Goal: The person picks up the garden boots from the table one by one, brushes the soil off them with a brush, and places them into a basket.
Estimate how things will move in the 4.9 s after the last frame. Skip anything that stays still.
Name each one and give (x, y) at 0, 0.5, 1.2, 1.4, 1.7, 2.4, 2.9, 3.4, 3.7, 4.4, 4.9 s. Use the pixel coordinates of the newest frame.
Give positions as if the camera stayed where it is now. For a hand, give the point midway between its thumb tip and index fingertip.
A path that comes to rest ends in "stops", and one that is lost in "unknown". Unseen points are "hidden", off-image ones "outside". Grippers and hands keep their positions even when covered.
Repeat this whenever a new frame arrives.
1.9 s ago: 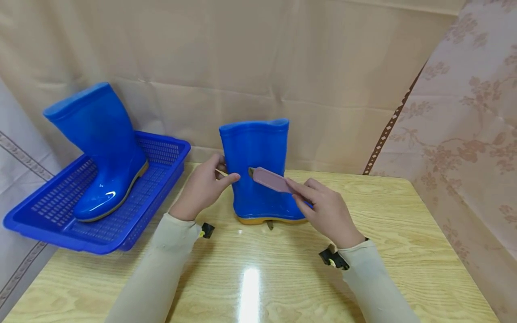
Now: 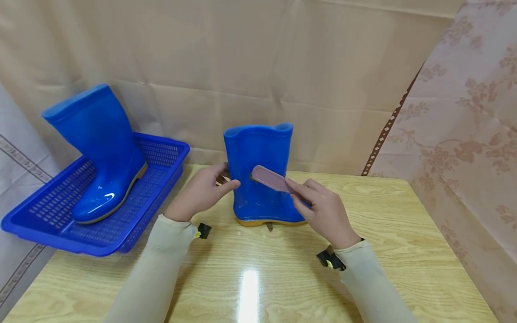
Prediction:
pink shoe brush: (279, 183) (280, 179) (277, 190) (277, 182) (276, 194) (275, 195) (305, 162) (310, 163) stops
left hand: (240, 176) (239, 177) (239, 176) (241, 178) (239, 176) (240, 177) (238, 176) (240, 175) (240, 173) (231, 160) (234, 170)
right hand: (289, 190) (290, 188) (286, 194) (287, 190) (285, 197) (284, 198) (311, 181) (315, 182) stops

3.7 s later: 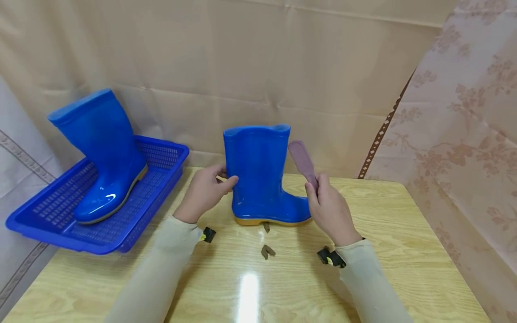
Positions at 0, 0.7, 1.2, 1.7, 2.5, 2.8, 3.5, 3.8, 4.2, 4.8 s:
blue rubber boot: (259, 179) (254, 176) (255, 176) (253, 173) (248, 169) (251, 167) (255, 165) (253, 173) (257, 171) (261, 167)
left hand: (237, 174) (229, 162) (233, 172) unknown

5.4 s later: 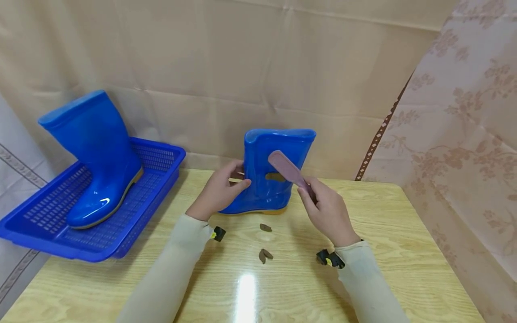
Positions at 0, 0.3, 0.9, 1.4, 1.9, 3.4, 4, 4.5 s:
pink shoe brush: (291, 172) (290, 173) (290, 175) (285, 178) (287, 182) (293, 176) (287, 185) (289, 177)

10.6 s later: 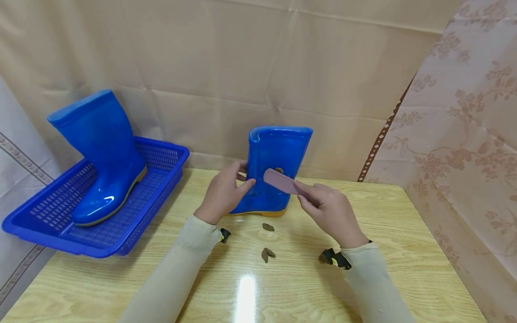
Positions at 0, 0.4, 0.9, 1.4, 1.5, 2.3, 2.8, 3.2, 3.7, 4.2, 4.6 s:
pink shoe brush: (288, 186) (288, 181) (295, 184) (288, 180) (288, 180) (295, 176) (296, 184) (294, 180) (295, 183) (292, 179) (291, 186)

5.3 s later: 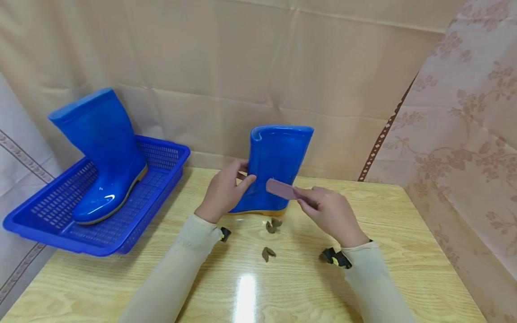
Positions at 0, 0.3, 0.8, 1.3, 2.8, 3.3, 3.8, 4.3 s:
blue rubber boot: (272, 171) (272, 171) (271, 172) (271, 172) (271, 172) (269, 171) (268, 171) (259, 162)
pink shoe brush: (290, 193) (290, 191) (289, 184) (297, 192) (306, 173) (320, 177) (323, 184) (324, 191)
right hand: (296, 196) (297, 195) (296, 190) (306, 199) (316, 194) (333, 198) (333, 201) (335, 208)

